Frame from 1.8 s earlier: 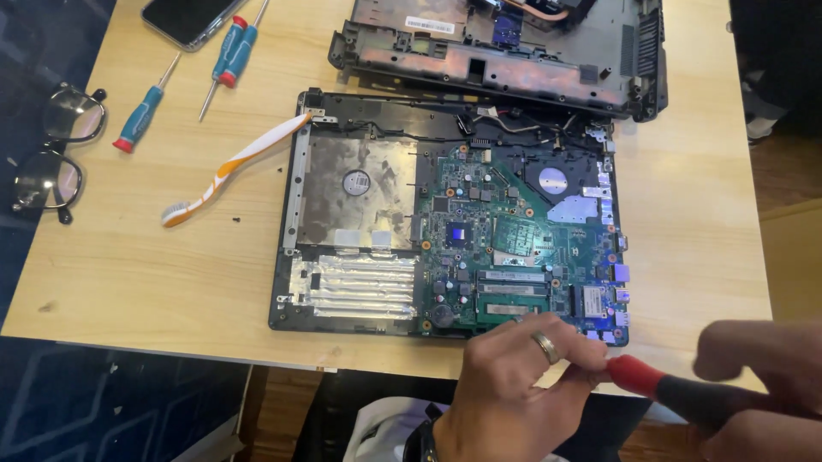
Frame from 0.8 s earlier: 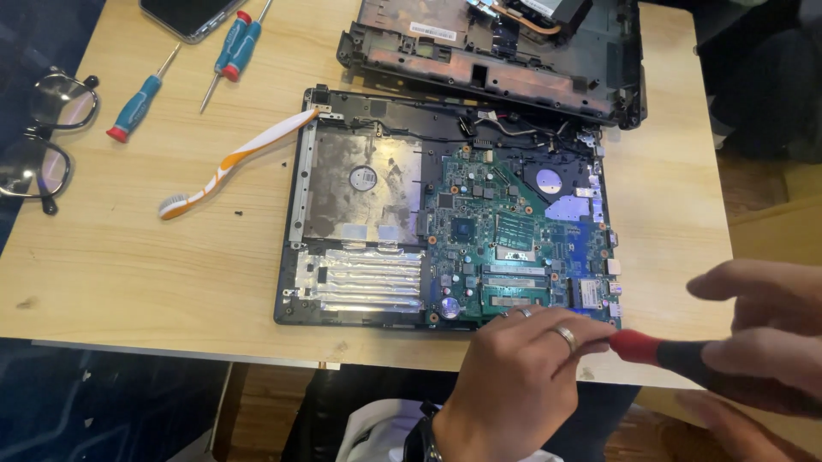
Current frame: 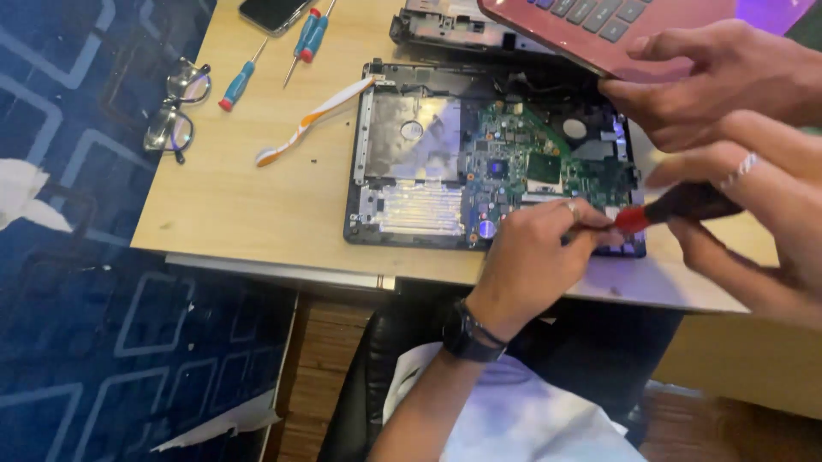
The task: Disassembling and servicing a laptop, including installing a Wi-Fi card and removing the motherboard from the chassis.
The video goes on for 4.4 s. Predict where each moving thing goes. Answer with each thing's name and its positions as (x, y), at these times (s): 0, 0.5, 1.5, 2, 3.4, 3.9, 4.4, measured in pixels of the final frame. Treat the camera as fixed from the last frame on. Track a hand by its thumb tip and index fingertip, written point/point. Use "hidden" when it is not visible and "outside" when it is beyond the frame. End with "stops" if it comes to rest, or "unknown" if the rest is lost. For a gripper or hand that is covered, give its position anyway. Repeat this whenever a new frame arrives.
red and black screwdriver: (636, 218) (648, 224) (656, 198) (656, 198) hidden hidden (773, 206)
left hand: (610, 232)/(608, 227) (618, 238)/(627, 232) (633, 245)/(611, 232) (631, 244)/(632, 207) (570, 226)/(558, 240) (566, 222)/(564, 214) (286, 160)/(284, 180)
right hand: (660, 221)/(659, 177) (655, 198)/(700, 164) (653, 219)/(676, 150) (657, 216)/(678, 153) unknown

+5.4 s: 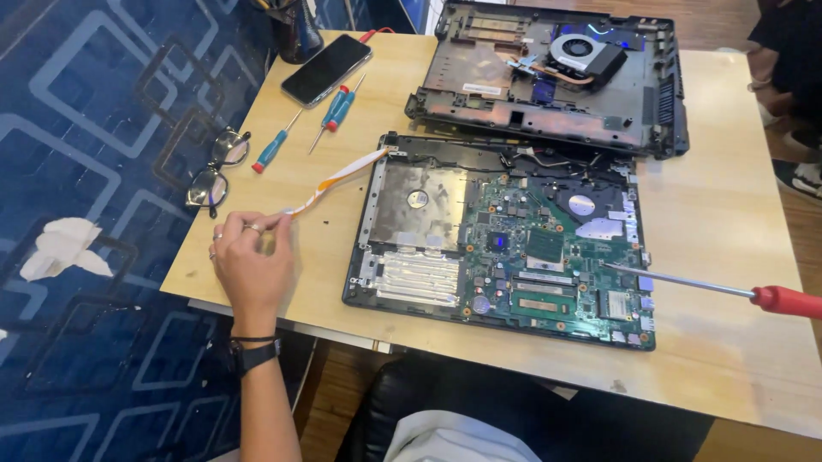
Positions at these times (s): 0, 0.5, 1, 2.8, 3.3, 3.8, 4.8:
red and black screwdriver: hidden hidden (788, 305) (780, 338) hidden hidden (759, 310)
green laptop motherboard: (550, 259) (550, 259) (550, 259) (550, 259) (549, 254) (550, 259) (481, 227)
left hand: (288, 220)/(283, 223) (307, 224)/(303, 218) (517, 332)/(526, 276) (501, 277)/(508, 190) (457, 218)/(453, 215) (466, 221)/(459, 200) (395, 204)/(391, 185)

